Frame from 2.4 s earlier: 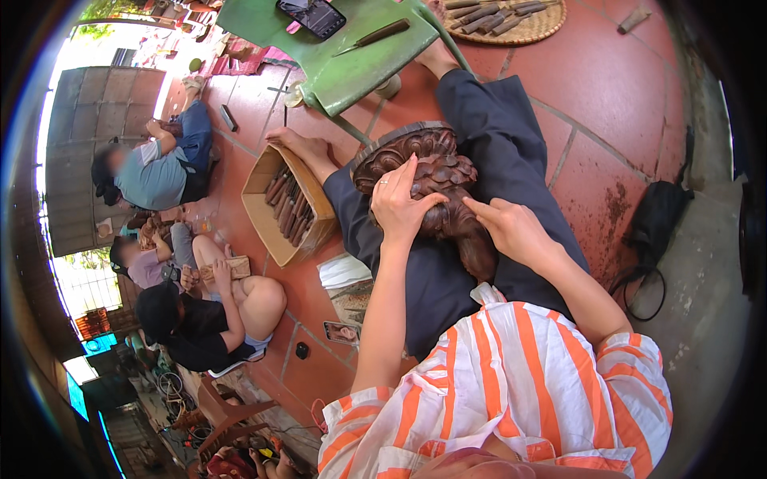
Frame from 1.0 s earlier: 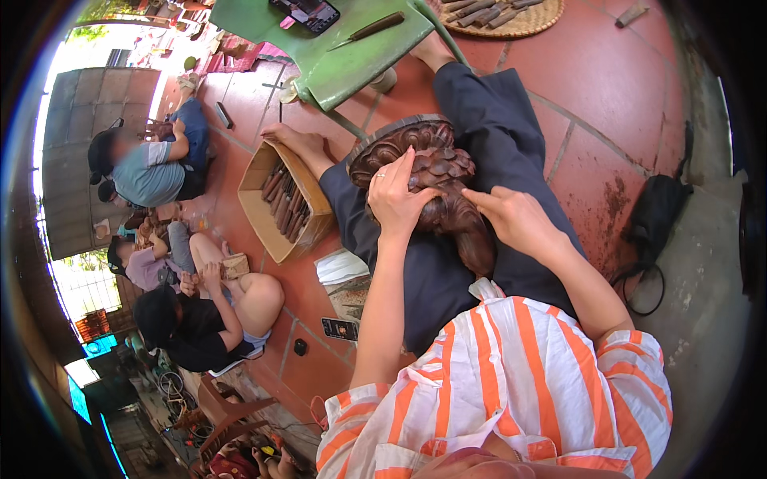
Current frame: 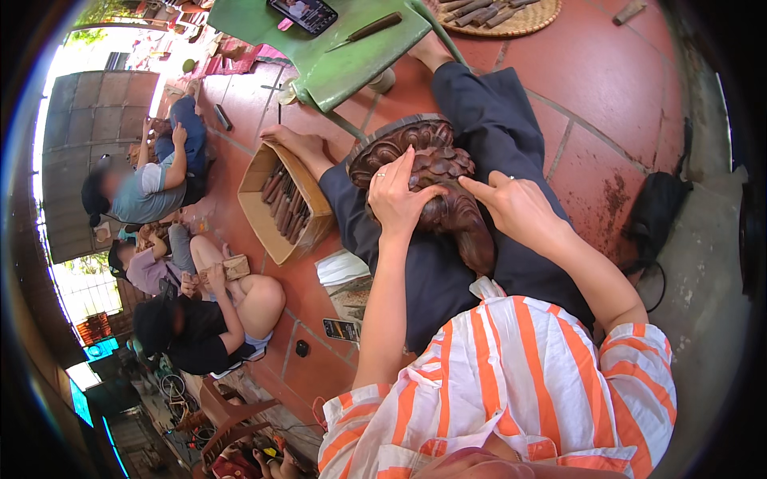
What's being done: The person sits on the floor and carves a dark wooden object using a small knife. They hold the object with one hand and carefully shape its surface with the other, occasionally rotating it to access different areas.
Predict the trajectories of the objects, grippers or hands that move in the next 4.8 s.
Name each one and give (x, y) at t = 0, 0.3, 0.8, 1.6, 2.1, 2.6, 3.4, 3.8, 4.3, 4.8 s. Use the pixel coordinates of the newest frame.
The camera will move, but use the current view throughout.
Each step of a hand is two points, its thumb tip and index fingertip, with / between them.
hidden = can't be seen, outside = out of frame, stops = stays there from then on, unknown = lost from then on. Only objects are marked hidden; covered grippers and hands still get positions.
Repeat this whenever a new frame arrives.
flat steel carving knife: (461, 182) (463, 179) (460, 202) (482, 171) (514, 142) (487, 135) (463, 118) (475, 125) (495, 152) (492, 152)
right hand: (492, 206)/(470, 184) (490, 203)/(473, 183) (478, 222)/(467, 204) (500, 195)/(488, 183) (515, 150)/(499, 164) (455, 148)/(455, 150) (439, 157)/(434, 152) (444, 158)/(440, 152) (446, 167)/(449, 164) (447, 164)/(445, 160)

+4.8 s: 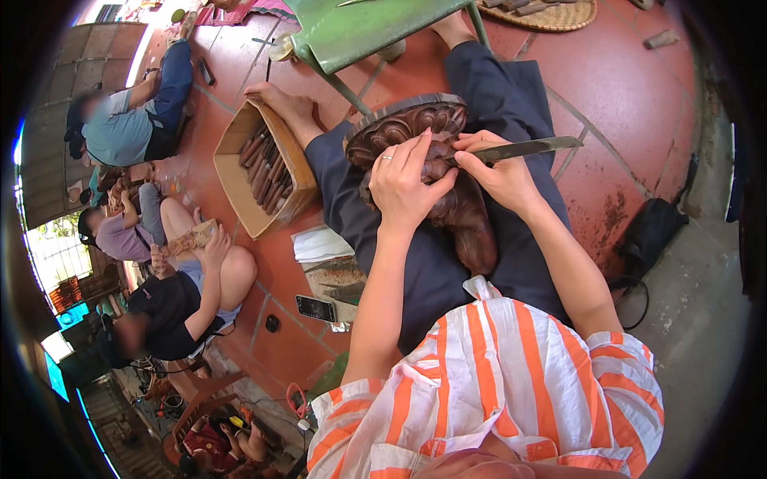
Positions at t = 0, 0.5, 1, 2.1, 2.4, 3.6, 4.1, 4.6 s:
flat steel carving knife: (513, 151) (520, 140) (512, 143) (508, 130) (507, 133) (507, 135) (510, 128) (509, 162)

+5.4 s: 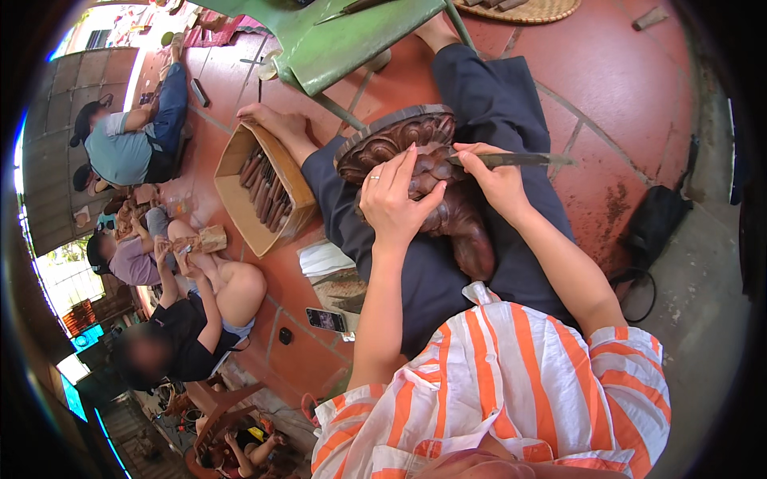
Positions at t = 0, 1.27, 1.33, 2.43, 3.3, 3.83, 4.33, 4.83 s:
flat steel carving knife: (508, 159) (504, 151) (505, 148) (502, 149) (499, 145) (503, 127) (497, 164) (498, 161)
right hand: (460, 163)/(459, 166) (455, 159)/(452, 159) (457, 157)/(453, 158) (453, 159)/(452, 157) (449, 162)/(449, 159) (460, 139)/(461, 151) (456, 164)/(455, 172) (460, 159)/(452, 162)

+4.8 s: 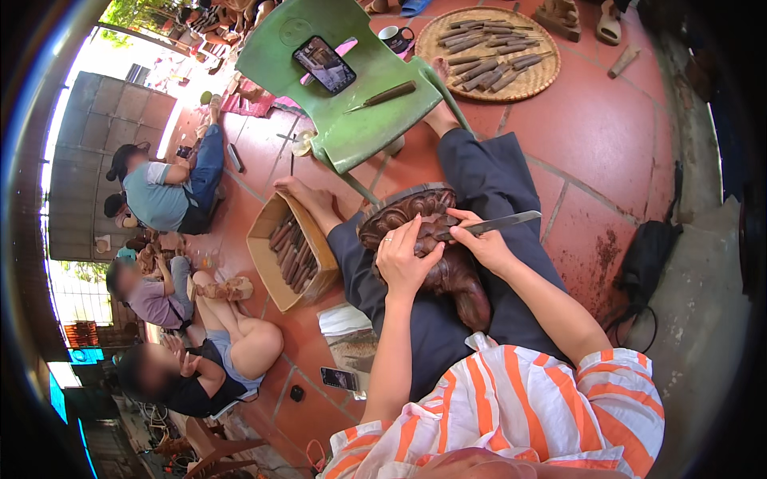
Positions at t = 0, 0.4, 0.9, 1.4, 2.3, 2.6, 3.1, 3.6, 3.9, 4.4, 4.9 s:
flat steel carving knife: (489, 225) (497, 216) (489, 228) (491, 221) (493, 208) (494, 210) (488, 217) (492, 206) (501, 198) stops
left hand: (437, 244)/(420, 217) (437, 244)/(419, 217) (435, 243)/(418, 216) (434, 245)/(418, 217) (436, 246)/(419, 218) (438, 245)/(419, 218) (437, 246)/(419, 216) (369, 275)/(358, 261) (362, 253)/(361, 245) (360, 239)/(372, 227) (362, 240)/(364, 230)
right hand: (457, 225)/(451, 229) (460, 218)/(451, 218) (459, 225)/(453, 229) (457, 223)/(450, 220) (455, 217)/(450, 215) (456, 217)/(451, 219) (456, 222)/(448, 223) (484, 189)/(481, 206) (482, 187)/(477, 202) (483, 190)/(479, 204) (482, 192)/(476, 198)

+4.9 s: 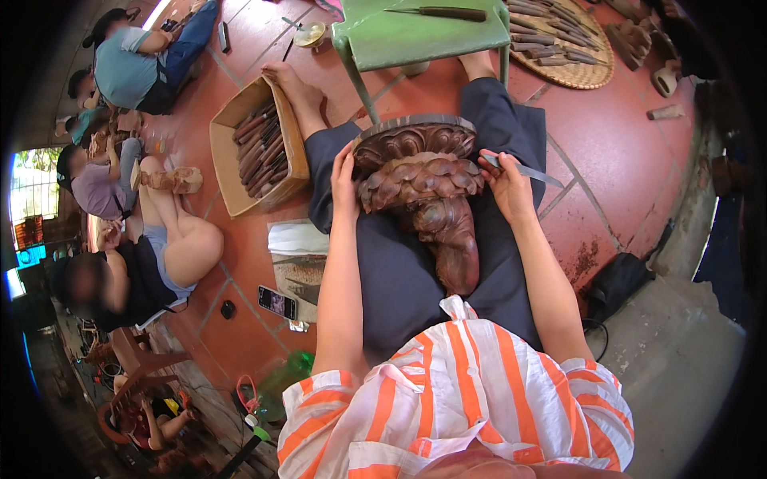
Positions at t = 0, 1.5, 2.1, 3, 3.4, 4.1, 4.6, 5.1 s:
flat steel carving knife: (523, 170) (476, 66) (486, 70) (482, 70) (478, 67) (469, 61) (469, 60) (445, 133)
left hand: (348, 154)/(352, 143) (479, 68)/(488, 79) (490, 74)/(492, 84) (489, 73)/(493, 87) (483, 73)/(489, 86) (476, 66)/(486, 77) (474, 63)/(486, 74) (455, 57)/(475, 67)
right hand: (505, 152)/(496, 155) (432, 157)/(440, 158) (434, 155)/(432, 150) (434, 161)/(436, 152) (432, 159)/(433, 152) (432, 158)/(442, 158) (430, 154)/(442, 153) (430, 158)/(447, 159)

